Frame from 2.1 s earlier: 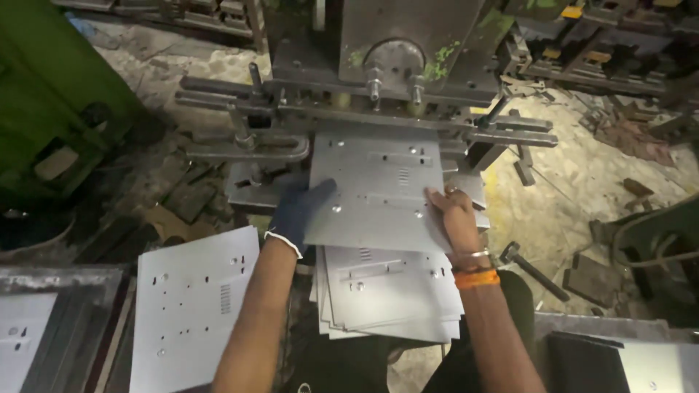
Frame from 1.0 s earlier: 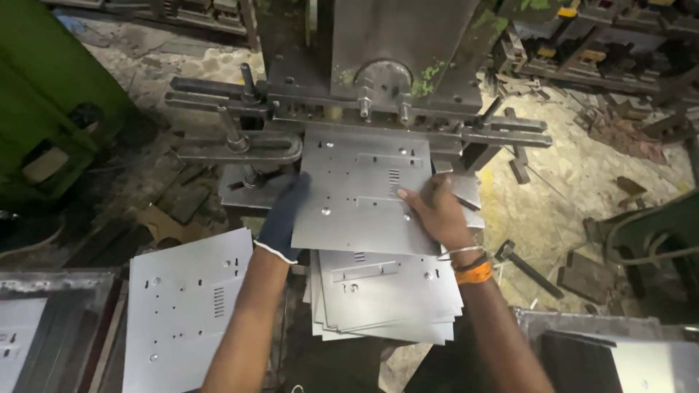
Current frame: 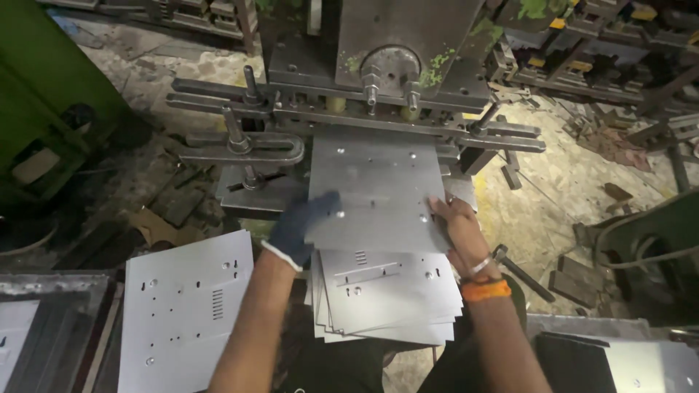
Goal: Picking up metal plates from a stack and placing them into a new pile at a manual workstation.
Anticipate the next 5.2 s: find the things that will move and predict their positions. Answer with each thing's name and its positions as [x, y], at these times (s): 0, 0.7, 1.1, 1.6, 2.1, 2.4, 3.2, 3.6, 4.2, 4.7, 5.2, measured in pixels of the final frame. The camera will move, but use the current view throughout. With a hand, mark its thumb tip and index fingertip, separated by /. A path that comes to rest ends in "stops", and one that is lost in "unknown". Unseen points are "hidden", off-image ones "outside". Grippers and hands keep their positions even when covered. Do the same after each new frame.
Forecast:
perforated silver metal plate: [377, 191] [368, 190] [365, 191] [376, 280] stops
perforated silver metal plate: [186, 312] [186, 312] [186, 312] [172, 320] [213, 299] [349, 226] [361, 193] [360, 192] [369, 242] [365, 193] [358, 191]
left hand: [327, 201]/[340, 195] [235, 222]/[248, 221] [117, 308]/[126, 296] [129, 335]/[116, 351] [167, 324]/[152, 308] [303, 237]/[305, 219] [310, 181]/[313, 176] [299, 185]/[309, 177] [327, 254]/[337, 239] [314, 190]/[318, 181] [241, 217]/[254, 213]
right hand: [432, 199]/[437, 210] [420, 195]/[424, 203] [413, 207]/[417, 207] [207, 350]/[225, 318] [271, 327]/[279, 296] [406, 230]/[412, 221] [411, 191]/[419, 206] [400, 191]/[428, 181] [401, 229]/[423, 195] [418, 193]/[419, 186] [413, 190]/[421, 183]

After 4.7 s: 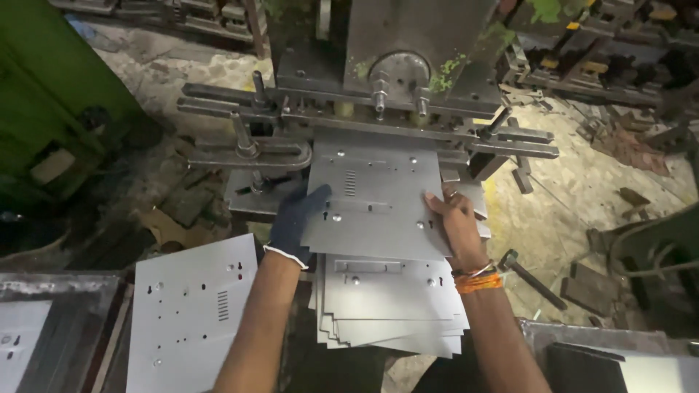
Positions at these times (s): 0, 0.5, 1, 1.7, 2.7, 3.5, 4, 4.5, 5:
perforated silver metal plate: [377, 194] [371, 192] [370, 219] [380, 292] stops
perforated silver metal plate: [194, 317] [194, 317] [194, 317] [174, 313] [368, 200] [367, 219] [366, 269] [366, 195] [363, 199]
left hand: [325, 190]/[329, 182] [252, 217]/[265, 214] [162, 290]/[172, 282] [119, 339]/[123, 356] [319, 192]/[322, 186] [295, 200]/[324, 193] [328, 270]/[342, 248] [318, 185]/[323, 179] [264, 208]/[274, 197]
right hand: [429, 195]/[431, 188] [424, 191]/[432, 184] [423, 214]/[417, 205] [198, 365]/[223, 324] [424, 197]/[422, 203] [406, 215]/[424, 204] [370, 239]/[396, 193] [421, 192]/[423, 205] [417, 190]/[421, 204]

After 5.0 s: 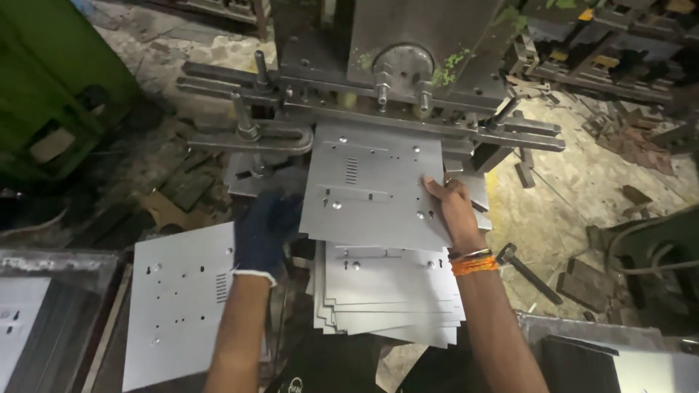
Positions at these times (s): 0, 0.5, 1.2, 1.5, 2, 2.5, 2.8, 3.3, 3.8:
perforated silver metal plate: [376, 183] [379, 196] [402, 278] stops
perforated silver metal plate: [190, 301] [190, 301] [190, 297] [188, 294] [185, 298] [305, 258] [384, 190] [383, 184] [380, 190]
left hand: [276, 190]/[285, 179] [187, 265]/[200, 254] [146, 318]/[136, 340] [153, 312]/[134, 332] [156, 315]/[135, 337] [240, 284]/[247, 264] [335, 194]/[341, 193] [332, 176]/[336, 175] [331, 178]/[336, 168]
right hand: [428, 177]/[431, 192] [431, 186]/[440, 197] [217, 335]/[244, 302] [191, 359]/[223, 309] [199, 355]/[227, 315] [362, 285]/[372, 254] [445, 200]/[441, 199] [441, 188]/[436, 194] [429, 189]/[442, 190]

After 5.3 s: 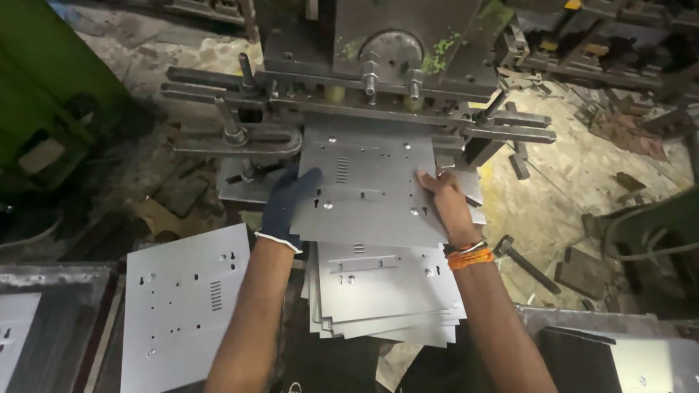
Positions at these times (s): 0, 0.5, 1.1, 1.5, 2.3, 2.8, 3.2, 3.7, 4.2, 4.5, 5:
perforated silver metal plate: [369, 180] [362, 181] [377, 291] stops
perforated silver metal plate: [186, 308] [186, 308] [186, 308] [180, 310] [184, 299] [368, 203] [365, 191] [374, 202] [370, 237] [365, 189] [358, 188]
left hand: [316, 173]/[320, 170] [200, 241]/[210, 235] [122, 321]/[113, 335] [123, 322]/[124, 336] [134, 321]/[118, 324] [322, 205]/[325, 198] [313, 175]/[319, 176] [311, 181]/[326, 180] [332, 256]/[343, 238] [322, 190]/[331, 187] [243, 204]/[247, 197]
right hand: [421, 173]/[423, 186] [416, 177]/[419, 181] [242, 315]/[256, 279] [184, 372]/[221, 326] [232, 332]/[237, 311] [425, 208]/[429, 211] [414, 182]/[427, 196] [407, 189]/[426, 196] [369, 230]/[378, 186] [420, 190]/[420, 202] [415, 184]/[418, 190]

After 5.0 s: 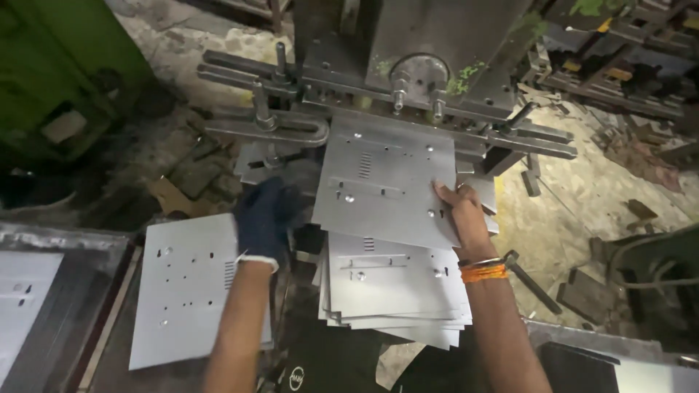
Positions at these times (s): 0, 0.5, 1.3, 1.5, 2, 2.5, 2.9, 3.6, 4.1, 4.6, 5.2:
perforated silver metal plate: [389, 179] [416, 283] stops
perforated silver metal plate: [199, 288] [199, 288] [183, 282] [215, 278] [383, 180] [389, 181] [388, 180] [391, 182] [393, 198] [395, 244] [391, 206]
left hand: [274, 185]/[278, 179] [139, 300]/[122, 306] [138, 296]/[134, 303] [169, 296]/[158, 291] [341, 166]/[345, 166] [345, 160]/[347, 158] [342, 160]/[343, 158] [346, 162]/[348, 160] [334, 171]/[346, 169] [355, 247]/[363, 238] [352, 219]/[360, 204]
right hand: [440, 184]/[441, 189] [383, 218]/[388, 200] [205, 316]/[227, 289] [264, 309]/[261, 275] [437, 185]/[439, 193] [439, 179]/[449, 189] [436, 182]/[445, 194] [439, 181]/[439, 178] [439, 198]/[450, 196] [370, 241]/[379, 190] [458, 222]/[452, 210]

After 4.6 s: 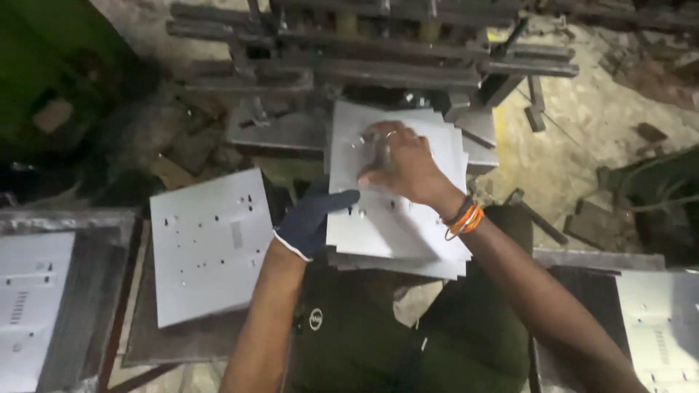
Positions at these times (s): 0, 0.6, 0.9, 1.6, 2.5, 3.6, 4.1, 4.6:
perforated silver metal plate: [391, 188] [385, 150] [389, 130] [387, 121] [378, 129] [406, 202] [435, 219] [445, 222]
fanned stack of notched metal plates: [398, 258] [398, 258] [398, 258] [398, 258] [398, 258] [427, 198] [449, 212] [463, 215]
left hand: [349, 194]/[358, 185] [343, 166]/[350, 151] [346, 124]/[351, 125] [338, 110]/[344, 113] [328, 113]/[330, 111] [380, 188]/[331, 154] [420, 197]/[379, 152] [427, 191]/[401, 158]
right hand: [364, 187]/[368, 133] [454, 158]/[447, 148] [446, 134]/[440, 126] [442, 124]/[437, 127] [436, 126]/[443, 123] [465, 190]/[461, 190] [494, 214]/[471, 210] [482, 228]/[473, 221]

